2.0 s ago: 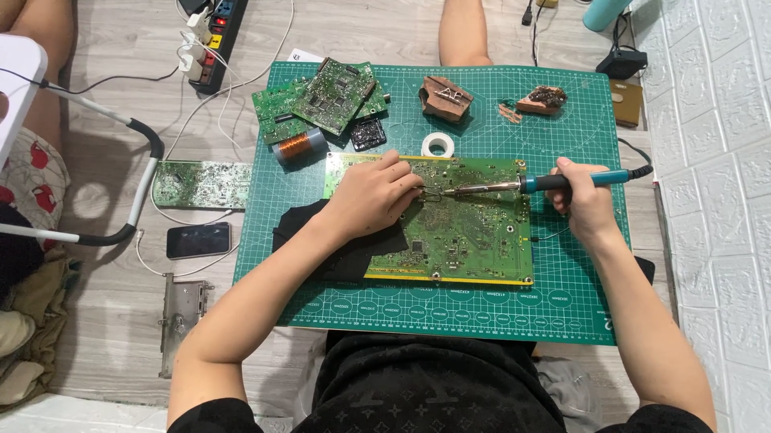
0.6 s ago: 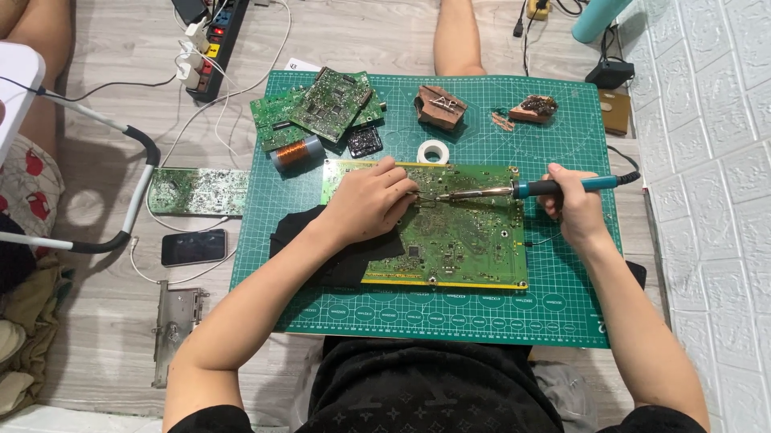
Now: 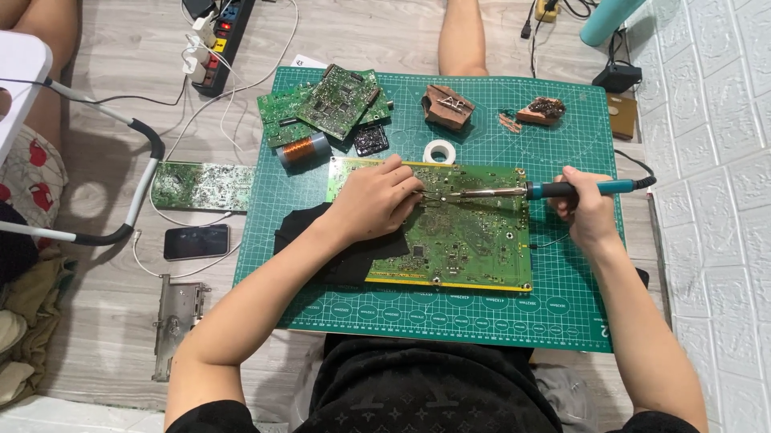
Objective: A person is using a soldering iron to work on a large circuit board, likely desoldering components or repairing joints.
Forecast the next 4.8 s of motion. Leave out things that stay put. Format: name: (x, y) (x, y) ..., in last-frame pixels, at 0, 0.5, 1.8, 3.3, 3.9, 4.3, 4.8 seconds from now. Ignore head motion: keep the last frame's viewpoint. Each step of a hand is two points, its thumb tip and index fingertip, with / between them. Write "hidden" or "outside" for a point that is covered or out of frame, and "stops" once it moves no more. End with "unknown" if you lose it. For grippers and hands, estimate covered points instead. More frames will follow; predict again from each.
thin metal tweezers: (424, 194) (422, 189) (422, 189) (427, 91) (425, 96) stops
left hand: (420, 191)/(411, 190) (417, 188)/(412, 186) (416, 189)/(412, 183) (418, 84)/(418, 89) (418, 93)/(420, 98) stops

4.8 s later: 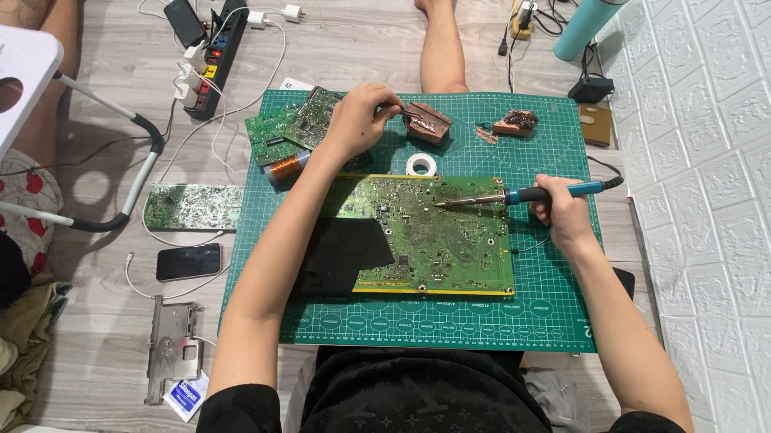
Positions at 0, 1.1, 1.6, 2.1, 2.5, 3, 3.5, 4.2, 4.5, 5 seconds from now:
thin metal tweezers: (404, 112) (404, 109) (406, 108) (406, 108) (386, 109) (396, 185) (406, 206) stops
left hand: (397, 106)/(397, 110) (394, 107)/(395, 107) (396, 109)/(399, 109) (397, 108)/(400, 107) (375, 106)/(378, 106) (388, 186)/(392, 184) (400, 205)/(395, 202) (400, 207)/(394, 205) (397, 210)/(394, 208) (397, 212)/(397, 211)

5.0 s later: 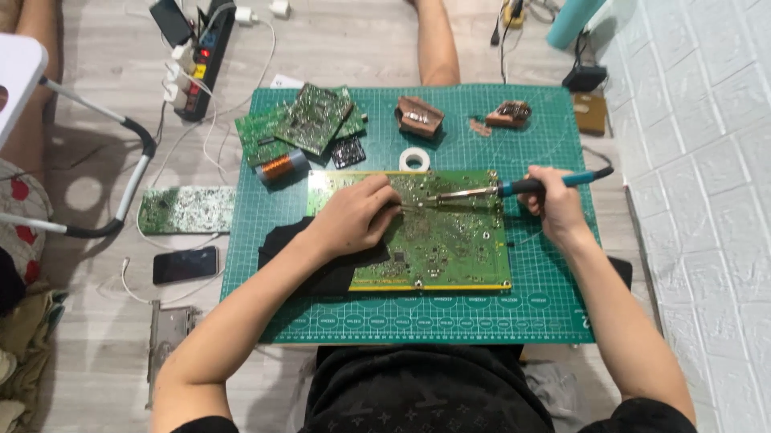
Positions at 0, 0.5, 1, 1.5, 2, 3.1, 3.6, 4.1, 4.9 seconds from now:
right hand: (535, 164)/(528, 188) (538, 164)/(532, 190) (539, 164)/(533, 192) (541, 164)/(537, 192) (541, 166)/(533, 194) (530, 173)/(524, 203) stops

